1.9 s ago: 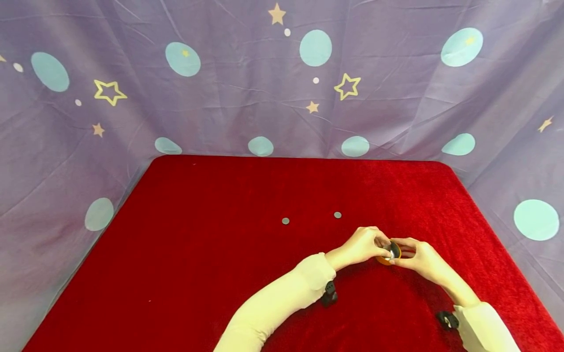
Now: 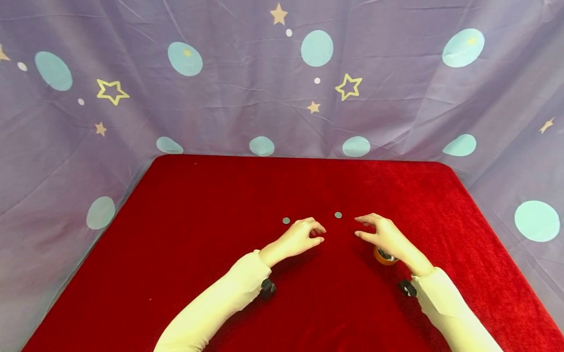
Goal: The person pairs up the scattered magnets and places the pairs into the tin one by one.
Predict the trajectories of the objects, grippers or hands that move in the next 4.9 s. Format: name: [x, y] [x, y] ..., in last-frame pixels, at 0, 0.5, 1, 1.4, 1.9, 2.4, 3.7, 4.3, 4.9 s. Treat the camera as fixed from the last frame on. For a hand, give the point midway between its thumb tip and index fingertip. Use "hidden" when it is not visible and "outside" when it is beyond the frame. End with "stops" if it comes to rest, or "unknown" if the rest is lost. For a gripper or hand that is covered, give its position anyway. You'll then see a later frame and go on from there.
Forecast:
round grey magnet: [286, 221] [286, 221] [286, 221] [286, 221] [286, 221] [286, 220] [290, 223] [296, 225] [302, 227]
round grey magnet: [338, 215] [338, 215] [338, 215] [338, 215] [338, 215] [337, 215] [328, 222] [319, 225] [314, 227]
left hand: [318, 236] [298, 229] [285, 221] [282, 220] [283, 219] [283, 221] [287, 225] [292, 226] [297, 228]
right hand: [350, 227] [340, 220] [337, 216] [331, 216] [331, 215] [331, 216] [322, 222] [313, 226] [308, 228]

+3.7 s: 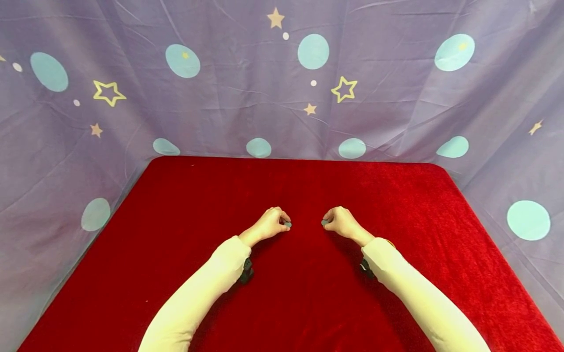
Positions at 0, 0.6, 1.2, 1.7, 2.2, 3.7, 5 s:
round grey magnet: [287, 224] [293, 225] [299, 227] [302, 228] stops
round grey magnet: [324, 222] [315, 225] [311, 227] stops
left hand: [284, 226] [289, 227] [294, 229] [297, 229] [298, 230] [305, 231] [305, 231]
right hand: [319, 223] [310, 226] [305, 229] [304, 230] [304, 230] [349, 237] [378, 245]

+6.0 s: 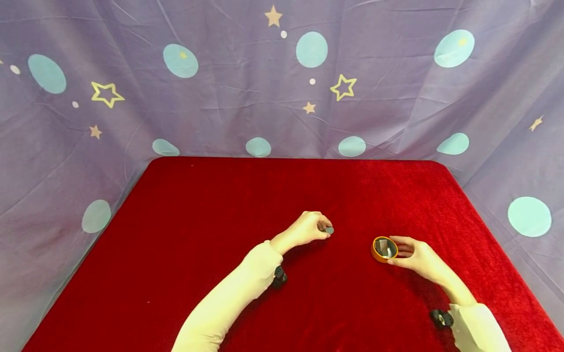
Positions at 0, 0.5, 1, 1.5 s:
round grey magnet: [324, 229] [344, 231] [357, 236] [369, 240]
round grey magnet: [330, 230] [349, 233] [363, 238] [374, 242]
left hand: [324, 232] [343, 235] [358, 240] [370, 245]

